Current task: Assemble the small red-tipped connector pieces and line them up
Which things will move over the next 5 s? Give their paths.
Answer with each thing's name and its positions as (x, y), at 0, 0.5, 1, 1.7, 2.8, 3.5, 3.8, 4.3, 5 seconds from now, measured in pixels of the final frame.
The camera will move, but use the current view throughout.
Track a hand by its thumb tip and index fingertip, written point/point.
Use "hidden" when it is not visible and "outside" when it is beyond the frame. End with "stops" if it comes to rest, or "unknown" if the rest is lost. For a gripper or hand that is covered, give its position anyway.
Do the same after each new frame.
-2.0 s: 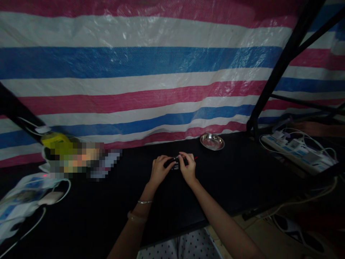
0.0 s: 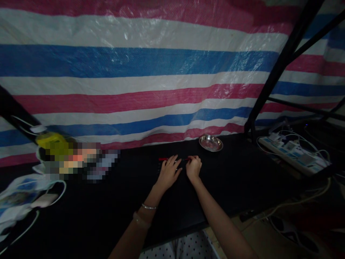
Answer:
left hand: (180, 168)/(183, 160) (183, 168)/(189, 164) (182, 167)/(189, 167) (169, 155)/(168, 154) (171, 157)/(171, 154) (167, 155)/(166, 152) (168, 155)/(167, 153) (171, 156)/(170, 154) (164, 159)/(163, 154)
right hand: (191, 160)/(188, 157) (191, 158)/(188, 157) (190, 154)/(188, 153) (176, 160)/(173, 158) (176, 160)/(173, 158) (176, 160)/(173, 159) (176, 160)/(173, 158) (176, 160)/(173, 159) (178, 158)/(176, 158)

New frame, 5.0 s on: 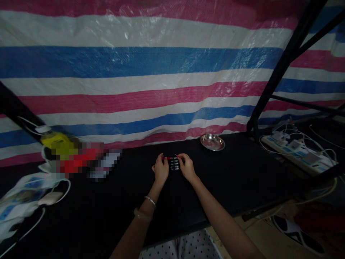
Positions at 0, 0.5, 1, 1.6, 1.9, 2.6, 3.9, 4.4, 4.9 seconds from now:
left hand: (165, 158)/(165, 153) (165, 159)/(167, 153) (165, 157)/(166, 154) (172, 158)/(173, 155) (174, 159)/(175, 155) (163, 155)/(164, 153) (164, 158)/(164, 156) (165, 160)/(168, 157) (170, 161)/(171, 157)

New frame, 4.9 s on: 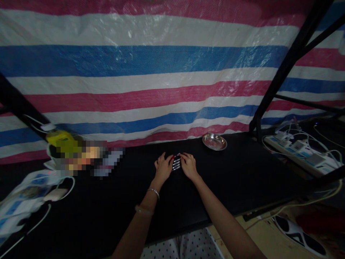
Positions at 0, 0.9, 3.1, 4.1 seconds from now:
left hand: (172, 160)/(173, 156) (174, 157)/(175, 156) (163, 152)/(165, 152) (152, 151)/(153, 149)
right hand: (182, 158)/(178, 154) (184, 152)/(182, 149) (154, 172)/(151, 168) (170, 162)/(178, 162)

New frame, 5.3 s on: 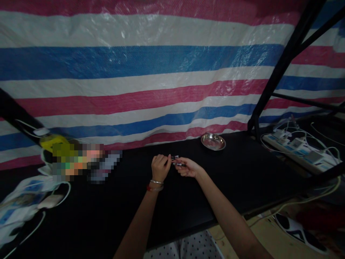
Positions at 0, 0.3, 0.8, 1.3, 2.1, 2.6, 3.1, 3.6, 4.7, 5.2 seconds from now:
left hand: (170, 157)/(169, 164) (168, 156)/(167, 164) (166, 155)/(165, 162) (176, 161)/(170, 163) (179, 170)/(170, 168) (179, 169)/(170, 165) (179, 168)/(170, 164) (178, 166)/(169, 164) (177, 165)/(169, 159) (169, 156)/(165, 155)
right hand: (176, 160)/(175, 164) (178, 159)/(174, 160) (179, 160)/(176, 159) (189, 149)/(190, 151) (185, 155)/(184, 153) (193, 148)/(189, 149) (196, 145)/(190, 146) unknown

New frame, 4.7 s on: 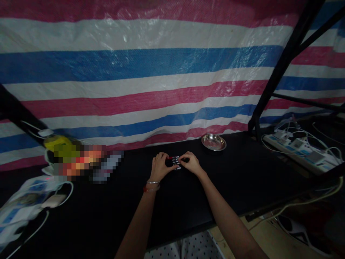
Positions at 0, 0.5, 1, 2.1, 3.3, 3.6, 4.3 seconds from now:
black pen with white label: (174, 164) (174, 164) (180, 147) (177, 157) (173, 164) stops
left hand: (177, 165)/(169, 159) (169, 156)/(166, 155) (165, 154)/(161, 146) (177, 160)/(179, 156) (172, 165)/(173, 163) (175, 165)/(171, 162) (178, 169)/(170, 161)
right hand: (180, 160)/(179, 159) (178, 164)/(177, 162) (184, 151)/(183, 150) (182, 154)/(181, 154) (185, 158)/(184, 154) (183, 159)/(183, 154) (182, 160)/(180, 156)

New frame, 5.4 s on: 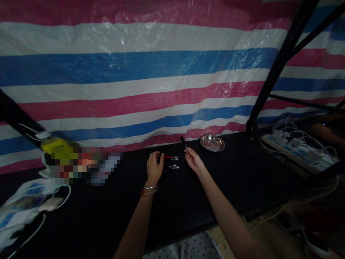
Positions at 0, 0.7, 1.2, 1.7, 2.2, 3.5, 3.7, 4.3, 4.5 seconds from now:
black pen with white label: (184, 143) (174, 159) (169, 160) (168, 161) (170, 164) stops
left hand: (163, 155)/(162, 154) (172, 160)/(174, 155) (170, 160)/(171, 158) (168, 163)/(169, 161) (173, 164)/(171, 163) (164, 157)/(163, 156) (163, 158)/(162, 156) (162, 158)/(161, 155) (157, 157)/(156, 153)
right hand: (187, 149)/(188, 148) (179, 157)/(178, 156) (185, 151)/(184, 150) (186, 157)/(183, 157) (185, 158)/(184, 158) (195, 153)/(197, 150) (190, 155)/(190, 152) (179, 162)/(178, 159) (179, 159)/(177, 157)

